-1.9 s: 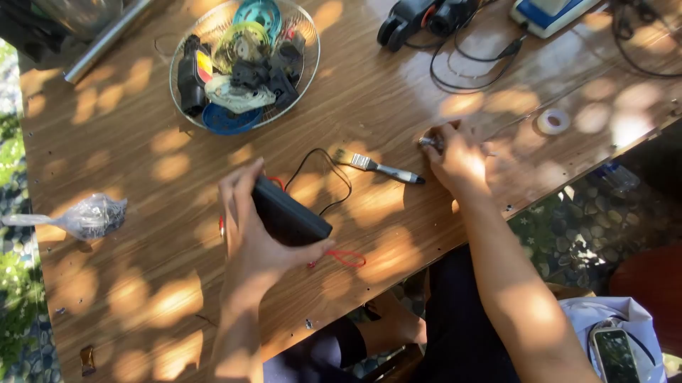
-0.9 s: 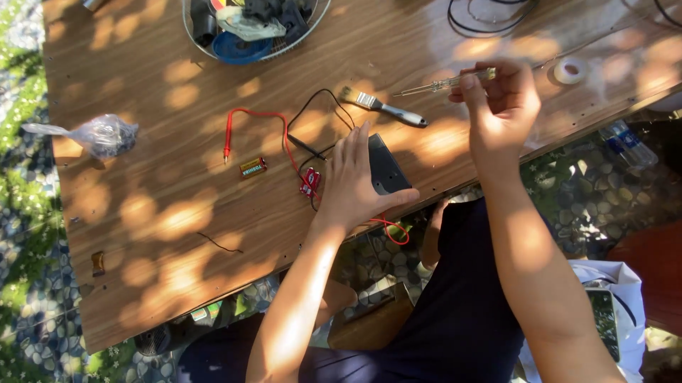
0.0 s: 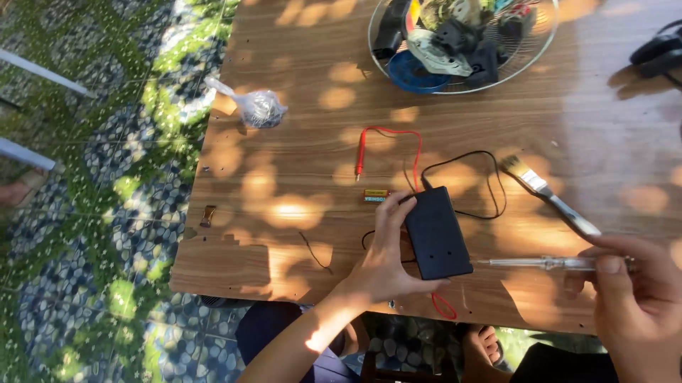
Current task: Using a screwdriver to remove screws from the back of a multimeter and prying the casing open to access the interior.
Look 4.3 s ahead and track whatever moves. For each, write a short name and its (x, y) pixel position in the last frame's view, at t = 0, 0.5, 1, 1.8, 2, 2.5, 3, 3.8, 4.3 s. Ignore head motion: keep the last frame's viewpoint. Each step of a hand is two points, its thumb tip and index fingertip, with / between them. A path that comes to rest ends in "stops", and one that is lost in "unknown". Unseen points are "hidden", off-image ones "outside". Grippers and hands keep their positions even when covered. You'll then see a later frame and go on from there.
black multimeter with test leads: (437, 233) (406, 222) (415, 225) (422, 227) (424, 227) (426, 230) stops
clear-handled tester screwdriver: (554, 263) (510, 270) (465, 281) (471, 295) (485, 292) (483, 289) (480, 293) (473, 281) (469, 274)
left hand: (445, 284)/(416, 198) (425, 264)/(395, 207) (429, 268)/(399, 203) (428, 272)/(398, 198) (427, 272)/(400, 196) (431, 279)/(417, 204) (428, 281)/(421, 220) stops
right hand: (607, 258)/(596, 238) (538, 279)/(540, 268) (483, 296)/(485, 283) (479, 308)/(482, 297) (492, 302)/(498, 294) (497, 300)/(497, 293) (492, 306)/(495, 297) (481, 292)/(487, 288) (471, 288)/(485, 282)

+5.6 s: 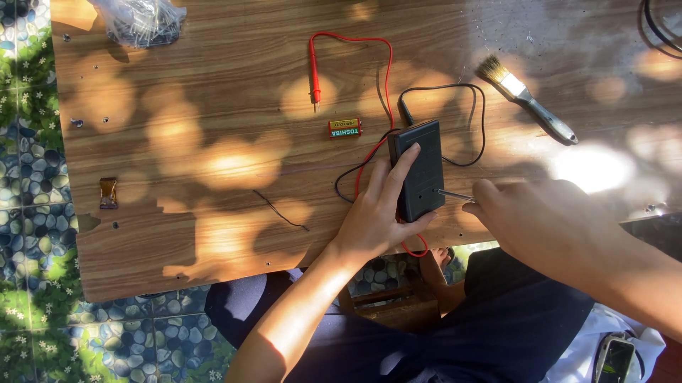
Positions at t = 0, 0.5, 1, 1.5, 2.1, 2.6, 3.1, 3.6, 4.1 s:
clear-handled tester screwdriver: (467, 198) (455, 193) (454, 194) (450, 191) (444, 192) (451, 199) (480, 204) (490, 203) (481, 204)
left hand: (435, 215)/(414, 149) (438, 213)/(417, 144) (439, 215)/(420, 146) (437, 213)/(415, 143) (436, 214)/(422, 159) (436, 210)/(428, 158) (444, 210)/(415, 146) (442, 208)/(415, 139) (442, 208)/(408, 132)
right hand: (510, 215)/(508, 217) (457, 194)/(484, 211) (460, 193)/(482, 215) (459, 196)/(475, 209) (476, 211)/(488, 223) (450, 206)/(464, 200) (482, 184)/(472, 186) (509, 203)/(529, 193) (476, 206)/(507, 201)

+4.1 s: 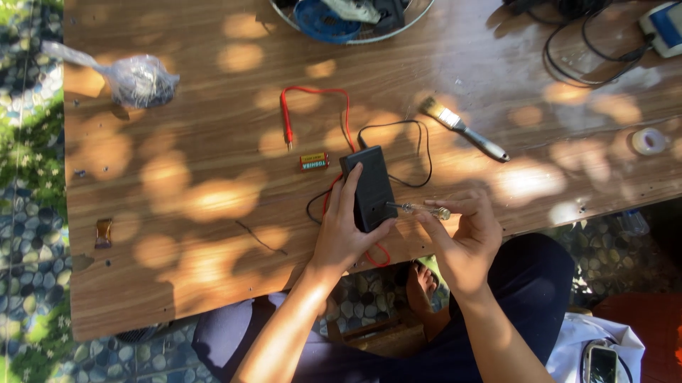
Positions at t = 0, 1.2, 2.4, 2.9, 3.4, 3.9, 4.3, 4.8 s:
left hand: (394, 220)/(358, 158) (392, 224)/(355, 164) (391, 223)/(358, 170) (391, 222)/(357, 169) (389, 219)/(354, 167) (388, 220)/(354, 168) stops
right hand: (416, 212)/(438, 205) (433, 218)/(455, 212) (428, 209)/(470, 212) (436, 214)/(436, 192) (431, 213)/(406, 196) (469, 199)/(448, 202) (465, 196)/(451, 200) (427, 222)/(467, 216)

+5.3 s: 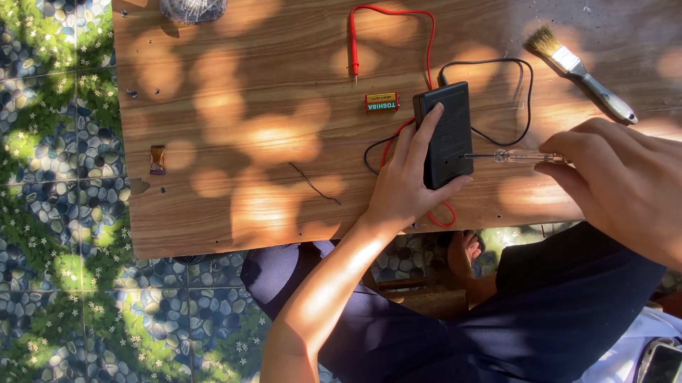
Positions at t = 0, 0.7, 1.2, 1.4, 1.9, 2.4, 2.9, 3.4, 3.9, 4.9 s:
clear-handled tester screwdriver: (518, 156) (516, 162) (519, 166) (521, 163) (523, 161) (525, 170) (514, 157) (500, 164) (492, 176) (493, 171)
right hand: (542, 173)/(550, 141) (533, 186)/(571, 173) (542, 188)/(593, 180) (546, 189)/(576, 168) (546, 183)/(585, 170) (555, 192)/(564, 158) (542, 170)/(557, 146) (520, 181)/(568, 178) (503, 202)/(532, 200) (505, 188)/(527, 180)

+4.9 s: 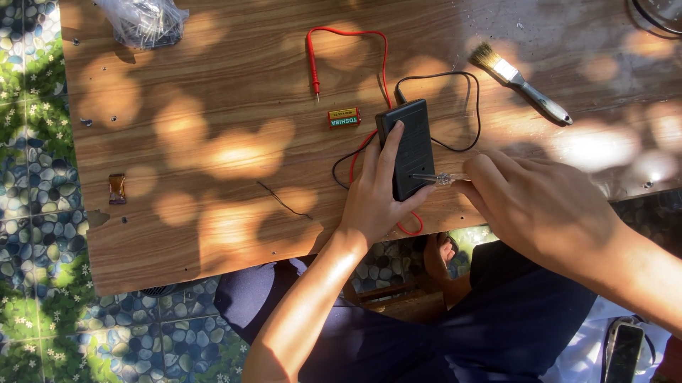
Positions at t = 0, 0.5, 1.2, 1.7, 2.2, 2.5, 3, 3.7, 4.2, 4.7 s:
clear-handled tester screwdriver: (448, 179) (452, 164) (485, 188) (467, 195) (463, 203) (462, 198) (463, 184) (471, 166) (463, 181) (469, 172)
right hand: (459, 194)/(479, 185) (457, 169)/(454, 152) (507, 199)/(505, 188) (484, 206)/(479, 200) (468, 217)/(470, 207) (468, 211)/(470, 201) (476, 191)/(474, 190) (481, 176)/(484, 166) (459, 193)/(483, 176) (462, 188)/(475, 168)

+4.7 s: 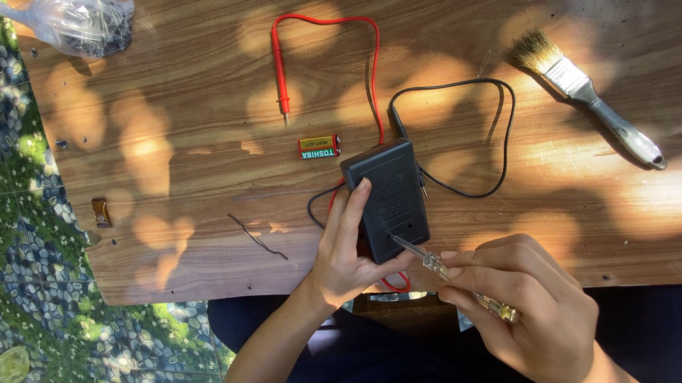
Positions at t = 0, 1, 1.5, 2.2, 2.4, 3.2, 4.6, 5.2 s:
right hand: (440, 294)/(459, 277) (435, 284)/(444, 275) (416, 279)/(466, 268) (484, 334)/(451, 289) (447, 315)/(470, 283) (445, 307)/(484, 277) (444, 290)/(472, 274) (452, 290)/(464, 276)

